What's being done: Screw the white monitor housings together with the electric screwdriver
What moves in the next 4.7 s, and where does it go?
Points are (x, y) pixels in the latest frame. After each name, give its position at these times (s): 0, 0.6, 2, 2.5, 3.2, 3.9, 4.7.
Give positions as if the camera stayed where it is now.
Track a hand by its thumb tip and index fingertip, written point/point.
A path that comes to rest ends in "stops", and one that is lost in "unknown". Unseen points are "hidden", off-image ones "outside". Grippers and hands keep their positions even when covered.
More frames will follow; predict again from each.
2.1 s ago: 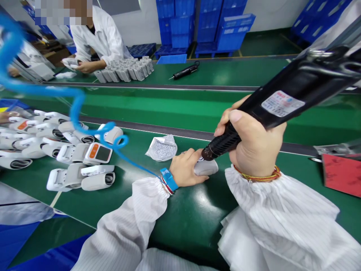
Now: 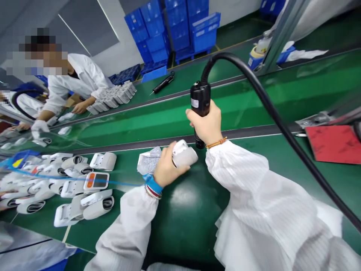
black electric screwdriver: (200, 111) (202, 111) (184, 139) (174, 152) (198, 155) (207, 116) (190, 123)
white monitor with gray cuff: (184, 154) (168, 114) (168, 114) (168, 114) (168, 114) (168, 114) hidden
white monitor with gray cuff: (97, 205) (97, 205) (97, 205) (97, 205) (140, 206) (184, 165) (184, 169)
left hand: (188, 165)/(177, 140) (153, 158)/(152, 157) (169, 170)/(168, 172) (164, 178)/(153, 166) (152, 211)/(141, 188) (194, 174)/(183, 152) (195, 175)/(186, 154)
right hand: (187, 111)/(195, 110) (189, 109)/(198, 108) (161, 141)/(167, 133) (165, 147)/(168, 136) (177, 151)/(182, 134) (172, 126)/(177, 128) (163, 130)/(170, 132)

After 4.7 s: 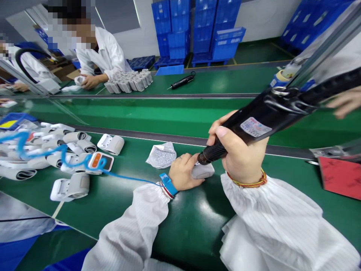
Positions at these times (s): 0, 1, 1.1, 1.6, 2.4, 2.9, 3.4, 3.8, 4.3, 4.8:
black electric screwdriver: (254, 126) (240, 129) (246, 127) (231, 121) (230, 120) (227, 121) (227, 122) (252, 130) (236, 141) (221, 146)
white monitor with gray cuff: (203, 169) (201, 170) (202, 170) (201, 167) (184, 114) stops
left hand: (205, 178)/(200, 155) (204, 179)/(199, 155) (204, 179)/(199, 155) (203, 180)/(193, 150) (169, 152)/(169, 151) (166, 156)/(167, 159) (169, 154)/(168, 158) (175, 158)/(173, 161) (188, 172)/(182, 170) (170, 157)/(158, 142)
right hand: (216, 126)/(218, 130) (205, 131)/(210, 132) (215, 127)/(218, 129) (216, 116)/(224, 116) (217, 115)/(224, 116) (211, 118)/(220, 117) (209, 120)/(218, 119) (226, 124)/(230, 120) (208, 141)/(212, 133) (217, 140)/(220, 131)

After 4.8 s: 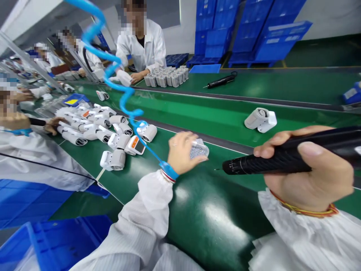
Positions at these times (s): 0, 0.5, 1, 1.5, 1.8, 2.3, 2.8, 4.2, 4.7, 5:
black electric screwdriver: (299, 152) (319, 151) outside hidden hidden hidden hidden (356, 150) (319, 145) (310, 146)
white monitor with orange panel and gray cuff: (135, 145) (144, 155) (160, 157) (161, 154) (181, 177) (243, 229) (238, 216) stops
white monitor with orange panel and gray cuff: (118, 141) (118, 141) (139, 158) (138, 158) (158, 171) (230, 204) (250, 188) (246, 184) (247, 185) (253, 187)
left hand: (203, 155)/(192, 138) (153, 159)/(142, 145) (163, 165)/(167, 151) (164, 160)/(164, 150) (183, 188)/(186, 171) (214, 201)/(207, 173) (230, 197)/(236, 164) (237, 194)/(237, 170) (239, 194)/(236, 171) unknown
right hand: (295, 144)/(301, 135) (312, 142)/(310, 132) (359, 147)/(351, 134) unknown

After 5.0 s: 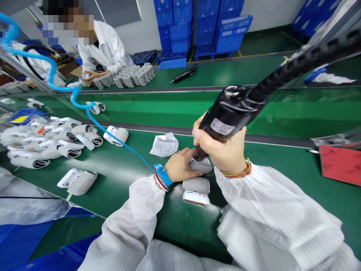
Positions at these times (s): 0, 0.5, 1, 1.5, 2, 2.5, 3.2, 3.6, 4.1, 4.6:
black electric screwdriver: (224, 120) hidden hidden (279, 123) (275, 123) (276, 125) (282, 125) (282, 102) (255, 110) (243, 116)
white monitor with orange panel and gray cuff: (196, 190) (196, 190) (196, 190) (196, 190) (196, 190) (196, 190) (197, 157) (203, 158) stops
white monitor with orange panel and gray cuff: (206, 165) (214, 166) (211, 178) stops

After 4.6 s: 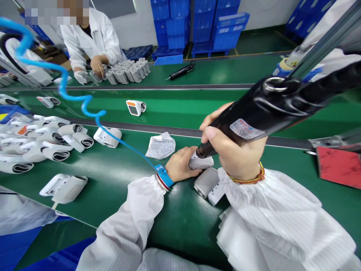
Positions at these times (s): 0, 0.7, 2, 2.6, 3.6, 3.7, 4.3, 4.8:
black electric screwdriver: (251, 119) (234, 121) hidden hidden hidden (327, 123) (298, 125) (302, 129)
white monitor with orange panel and gray cuff: (201, 160) (200, 160) (222, 140) (240, 90) stops
white monitor with orange panel and gray cuff: (209, 184) (209, 184) (226, 165) (256, 96) stops
white monitor with orange panel and gray cuff: (136, 108) (136, 108) (136, 108) (174, 109) (196, 162) stops
left hand: (201, 169)/(199, 149) (201, 170)/(199, 149) (204, 131)/(198, 128) (175, 108)/(169, 101) (162, 147)/(160, 144) (165, 148)/(163, 149) (176, 150)/(176, 151) (194, 167)/(187, 166)
right hand: (204, 128)/(212, 129) (196, 131)/(207, 129) unknown

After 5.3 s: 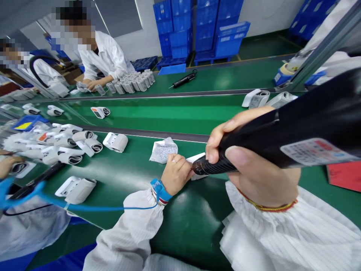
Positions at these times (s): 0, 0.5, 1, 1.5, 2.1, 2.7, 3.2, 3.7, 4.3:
black electric screwdriver: (285, 135) (284, 111) (249, 117) (237, 116) (226, 124) outside (348, 103) (274, 114) (267, 119)
white monitor with orange panel and gray cuff: (197, 166) (204, 168) (205, 169) (204, 169) (203, 170) (207, 110) stops
left hand: (197, 170)/(194, 167) (207, 178)/(200, 155) (208, 180)/(199, 155) (207, 181)/(200, 156) (207, 180)/(199, 155) (188, 116)/(173, 112) (169, 153)/(168, 155) (175, 152)/(176, 155) (192, 165)/(192, 165)
right hand: (217, 146)/(231, 140) (223, 126)/(232, 132) (205, 130)/(210, 128) (198, 130)/(206, 129) (194, 133)/(202, 134) outside (316, 89)/(319, 86) (242, 111)/(244, 111) (226, 119)/(230, 118)

